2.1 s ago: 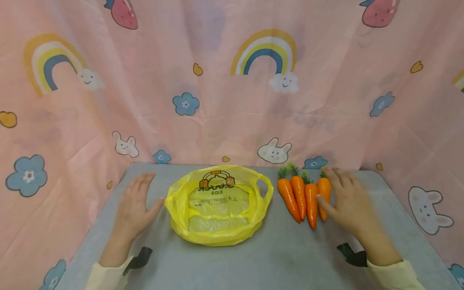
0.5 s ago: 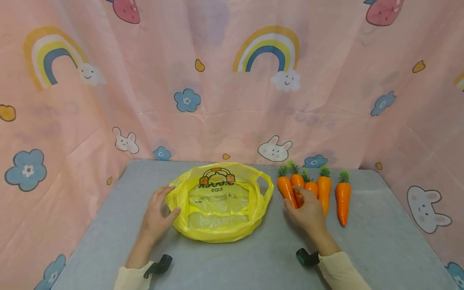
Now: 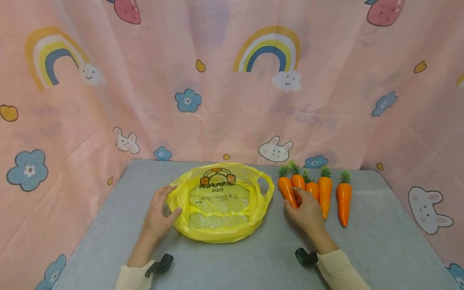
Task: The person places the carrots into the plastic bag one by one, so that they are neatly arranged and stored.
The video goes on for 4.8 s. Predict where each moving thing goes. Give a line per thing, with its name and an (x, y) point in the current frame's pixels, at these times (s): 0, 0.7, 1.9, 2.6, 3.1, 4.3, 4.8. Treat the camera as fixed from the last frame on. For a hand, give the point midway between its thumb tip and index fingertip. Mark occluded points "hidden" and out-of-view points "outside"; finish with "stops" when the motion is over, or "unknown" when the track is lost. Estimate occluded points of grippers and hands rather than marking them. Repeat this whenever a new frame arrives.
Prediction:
orange toy carrot: (289, 194) (288, 194) (288, 192) (289, 184) (281, 184) (249, 185) (236, 190)
right hand: (295, 195) (295, 197) (297, 194) (299, 188) (292, 186) (261, 187) (248, 192)

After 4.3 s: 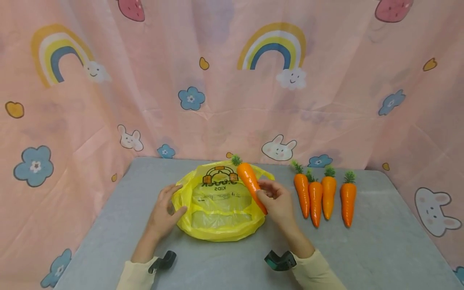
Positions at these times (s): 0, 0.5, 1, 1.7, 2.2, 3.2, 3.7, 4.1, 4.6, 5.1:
orange toy carrot: (252, 184) (238, 189) (226, 192) (214, 194) (206, 197) (197, 206) (197, 207) stops
right hand: (264, 186) (251, 191) (238, 193) (226, 194) (217, 197) (205, 210) (206, 213) (206, 215) (207, 211) (208, 204)

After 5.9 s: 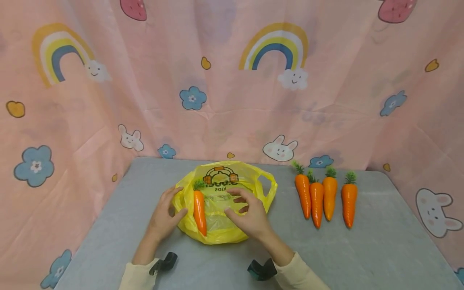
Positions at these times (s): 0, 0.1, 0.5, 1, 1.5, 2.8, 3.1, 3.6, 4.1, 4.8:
right hand: (232, 200) (237, 198) (259, 197) (289, 192) (304, 191) stops

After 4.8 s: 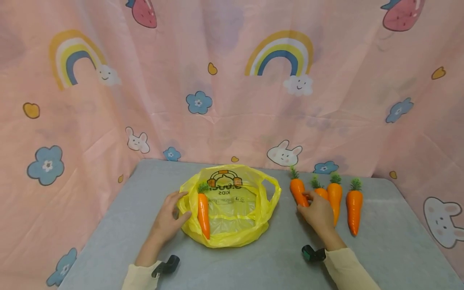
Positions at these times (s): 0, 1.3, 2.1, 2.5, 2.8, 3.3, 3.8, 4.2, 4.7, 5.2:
orange toy carrot: (299, 195) (296, 186) (284, 184) (270, 186) (260, 188) (240, 192) (227, 198) (222, 202) (219, 203) (218, 206)
right hand: (308, 199) (305, 191) (293, 190) (281, 193) (271, 194) (252, 198) (238, 205) (232, 207) (230, 207) (227, 210)

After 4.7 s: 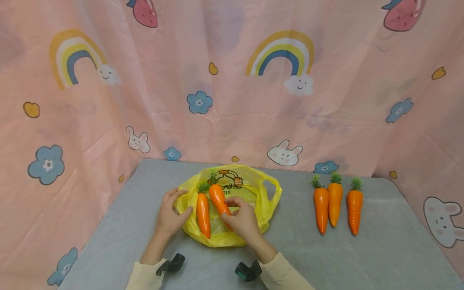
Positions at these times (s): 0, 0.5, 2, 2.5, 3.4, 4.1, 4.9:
orange toy carrot: (220, 203) (219, 205) (215, 212) stops
right hand: (230, 207) (228, 209) (220, 216) (220, 218) (220, 206) (228, 197) (242, 188)

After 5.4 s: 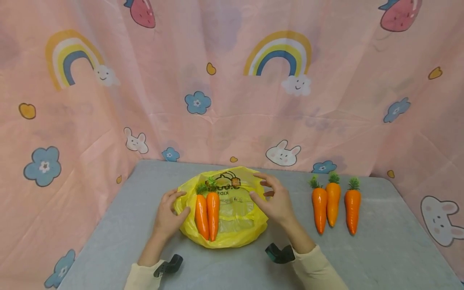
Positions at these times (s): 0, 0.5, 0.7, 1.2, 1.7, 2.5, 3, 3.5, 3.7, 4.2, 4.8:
orange toy carrot: (320, 209) (320, 209) (320, 209) (320, 209) (320, 209) (319, 208) (318, 206) (317, 205) (317, 205) (313, 199) (306, 191)
right hand: (259, 183) (278, 185) (287, 185) (308, 192) (319, 203) (323, 210) (323, 212) (325, 212) (326, 212) (321, 206) (314, 198)

